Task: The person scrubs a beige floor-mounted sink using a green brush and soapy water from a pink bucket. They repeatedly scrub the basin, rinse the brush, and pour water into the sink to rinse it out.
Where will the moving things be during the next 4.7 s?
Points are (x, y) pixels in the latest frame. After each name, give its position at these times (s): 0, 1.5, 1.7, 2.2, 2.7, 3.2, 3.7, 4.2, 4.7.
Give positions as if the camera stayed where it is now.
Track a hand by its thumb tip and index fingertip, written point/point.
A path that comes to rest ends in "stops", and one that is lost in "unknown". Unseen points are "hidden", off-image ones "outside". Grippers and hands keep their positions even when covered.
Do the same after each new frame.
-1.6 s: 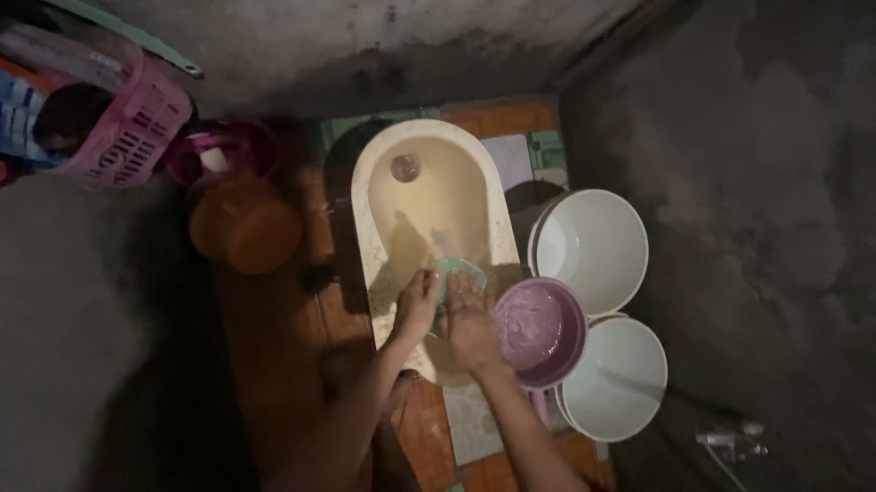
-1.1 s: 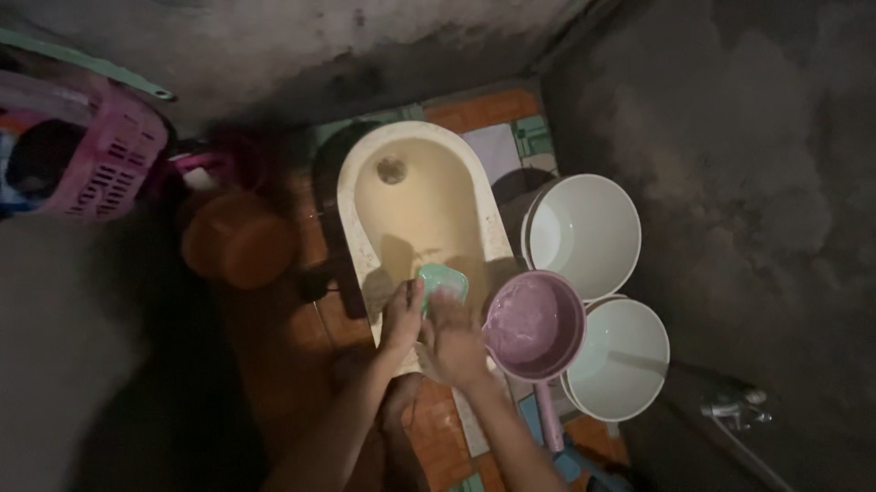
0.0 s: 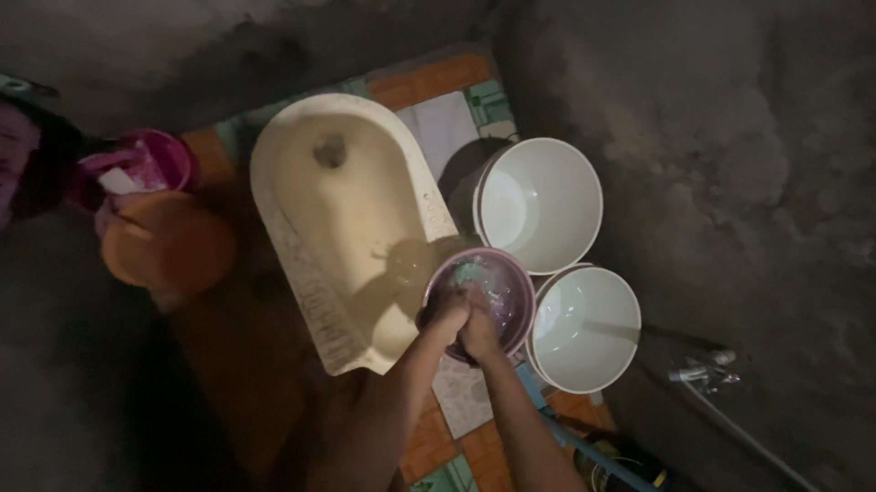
green plastic soap dish: (469, 282) (479, 287) (480, 285) (483, 283) (492, 279) (414, 319) (313, 334) (347, 346) (472, 301)
left hand: (466, 283)/(457, 276) (470, 282)/(464, 286) (469, 283)/(464, 286) (474, 283)/(468, 287) (479, 293)/(463, 258) (389, 339)/(400, 318) (315, 317)/(302, 305) (351, 332)/(337, 313) (472, 301)/(449, 276)
right hand: (458, 315)/(456, 303) (470, 313)/(471, 298) (464, 313)/(463, 308) (470, 307)/(472, 297) (501, 284)/(488, 277) (394, 269)/(389, 271) (388, 302)/(385, 312) (361, 332)/(376, 333) (481, 298)/(483, 294)

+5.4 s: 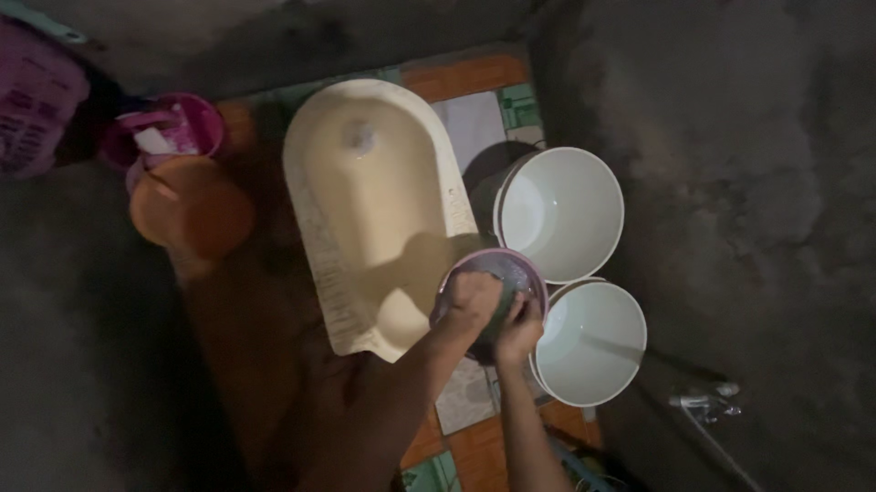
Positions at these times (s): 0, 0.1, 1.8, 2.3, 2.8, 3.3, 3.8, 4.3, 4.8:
green plastic soap dish: (504, 302) (502, 306) (457, 315) stops
long-handled green scrub brush: (276, 282) (276, 282) (276, 282) (276, 282) (254, 262) (345, 243) (389, 284) (394, 244) (380, 201)
left hand: (490, 293)/(487, 294) (491, 296)/(487, 294) (383, 285)/(384, 234) (318, 283)/(314, 279) (277, 318)/(268, 302) (346, 372)/(344, 344) (391, 396)/(391, 372) (380, 353)/(371, 342) (363, 281)/(372, 288)
right hand: (522, 293)/(520, 294) (522, 295)/(511, 298) (407, 252)/(405, 253) (351, 275)/(354, 271) (341, 286)/(339, 281) (490, 288)/(491, 292) (497, 274)/(486, 277) (460, 257)/(451, 249) (423, 249)/(417, 245)

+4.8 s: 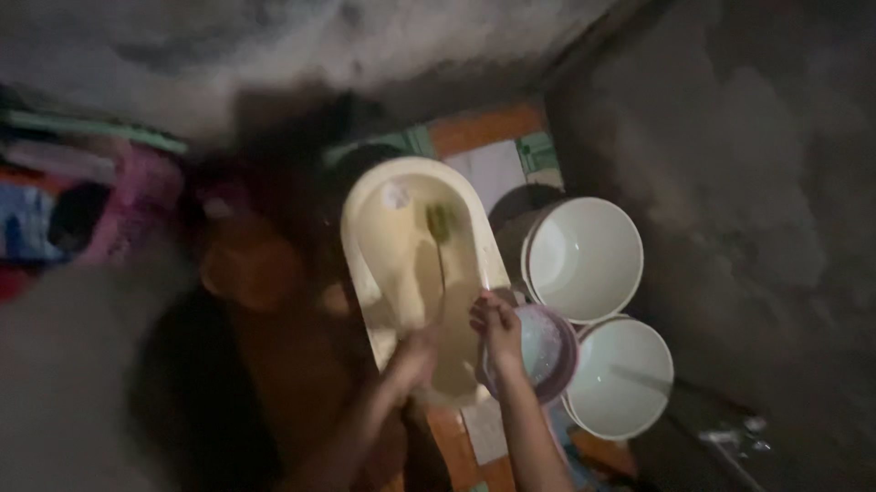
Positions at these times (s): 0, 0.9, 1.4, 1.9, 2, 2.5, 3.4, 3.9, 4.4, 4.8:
green plastic soap dish: (531, 350) (531, 350) (496, 352) (508, 346) (510, 347) (507, 328) (393, 300) (425, 351) (507, 336) (514, 321)
long-handled green scrub brush: (442, 264) (444, 259) (450, 275) (446, 280) (447, 281) (441, 262) (352, 261) (396, 321) (436, 267) (437, 260)
left hand: (439, 334)/(445, 339) (446, 323)/(449, 334) (452, 349)/(457, 346) (447, 347)/(452, 346) (445, 347)/(450, 341) (435, 333)/(445, 331) (331, 322)/(341, 314) (366, 378)/(376, 372) (426, 302)/(424, 327) (440, 302)/(441, 316)
right hand: (486, 305)/(479, 301) (492, 331)/(488, 322) (477, 352)/(526, 331) (478, 368)/(528, 329) (479, 369)/(527, 333) (475, 355)/(511, 315) (389, 331)/(411, 303) (406, 350)/(421, 340) (476, 349)/(522, 327) (496, 323)/(525, 304)

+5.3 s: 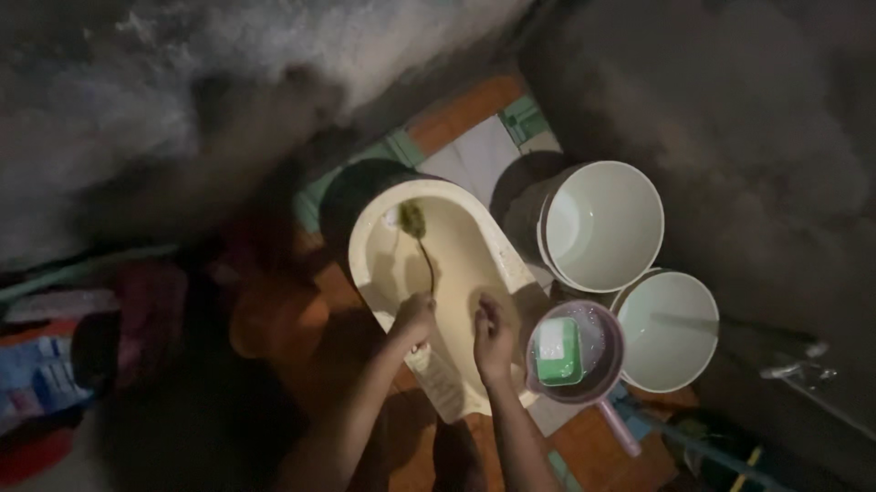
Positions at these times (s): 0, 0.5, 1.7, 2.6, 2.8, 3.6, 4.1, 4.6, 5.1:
long-handled green scrub brush: (426, 254) (440, 293) (445, 308) (438, 347) (439, 348) (431, 315) (393, 275) (372, 275) (371, 271)
left hand: (447, 308)/(451, 325) (430, 407)/(427, 407) (422, 389)/(428, 378) (426, 413)/(428, 414) (418, 407)/(419, 408) (395, 346)/(394, 339) (385, 306)/(381, 301) (359, 319)/(356, 313) (356, 313)/(354, 308)
right hand: (482, 317)/(485, 304) (446, 352)/(453, 341) (448, 332)/(440, 328) (431, 353)/(433, 341) (422, 366)/(431, 347) (422, 378)/(441, 354) (422, 374)/(438, 352) stops

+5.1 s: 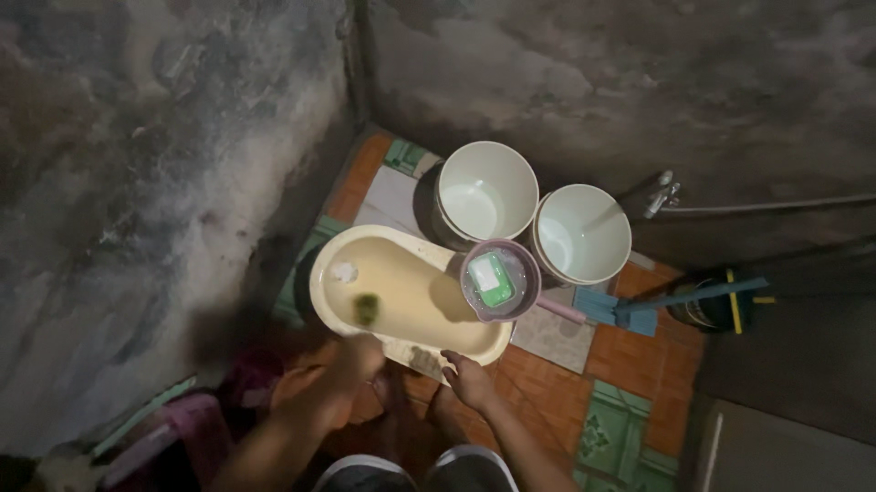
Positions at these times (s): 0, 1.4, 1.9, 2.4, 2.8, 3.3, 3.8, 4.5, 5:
long-handled green scrub brush: (365, 327) (424, 345) (436, 347) (452, 354) (454, 344) (455, 343) (469, 349) (460, 351) (473, 354)
left hand: (374, 365)/(371, 363) (408, 402)/(413, 409) (444, 419)/(450, 424) (440, 431)/(447, 432) (449, 424)/(456, 424) (442, 420)/(451, 420) (442, 413)/(451, 412) (432, 404)/(429, 409) (440, 402)/(439, 387)
right hand: (445, 369)/(444, 352) (446, 360)/(441, 341) (447, 358)/(442, 344) (451, 360)/(445, 342) (453, 366)/(459, 348) (453, 359)/(450, 358) (466, 372)/(464, 366) (457, 367)/(454, 356) (471, 373)/(459, 369)

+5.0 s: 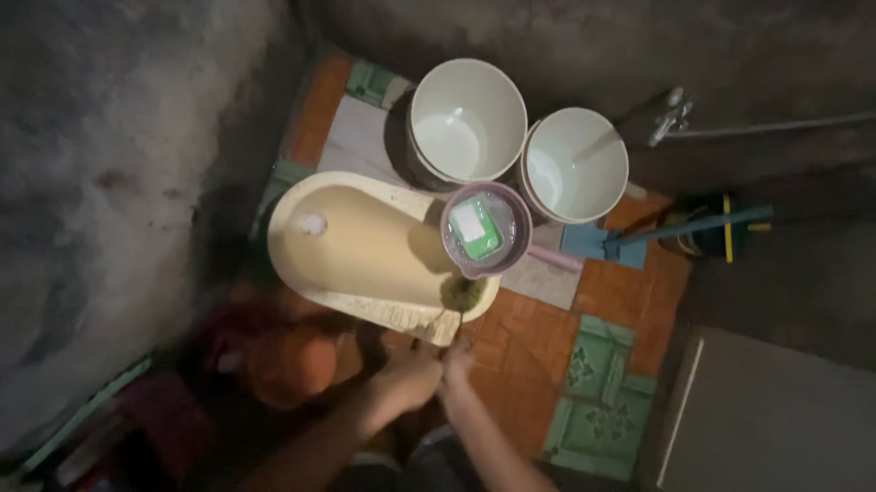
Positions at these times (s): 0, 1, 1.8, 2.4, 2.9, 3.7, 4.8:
green plastic soap dish: (475, 228) (475, 228) (475, 228) (475, 228) (475, 228) (475, 228) (452, 236)
long-handled green scrub brush: (460, 321) (414, 322) (346, 318) (349, 322) (374, 331) (322, 323) (374, 298)
left hand: (428, 377)/(426, 361) (375, 356)/(380, 353) (349, 308)/(342, 305) (349, 312)/(346, 317) (357, 336)/(362, 333) (360, 368)/(357, 353) (410, 356)/(412, 353)
right hand: (457, 339)/(444, 334) (407, 354)/(409, 328) (337, 332)/(334, 322) (351, 344)/(355, 340) (371, 363)/(372, 350) (336, 346)/(336, 354) (452, 257)/(457, 244)

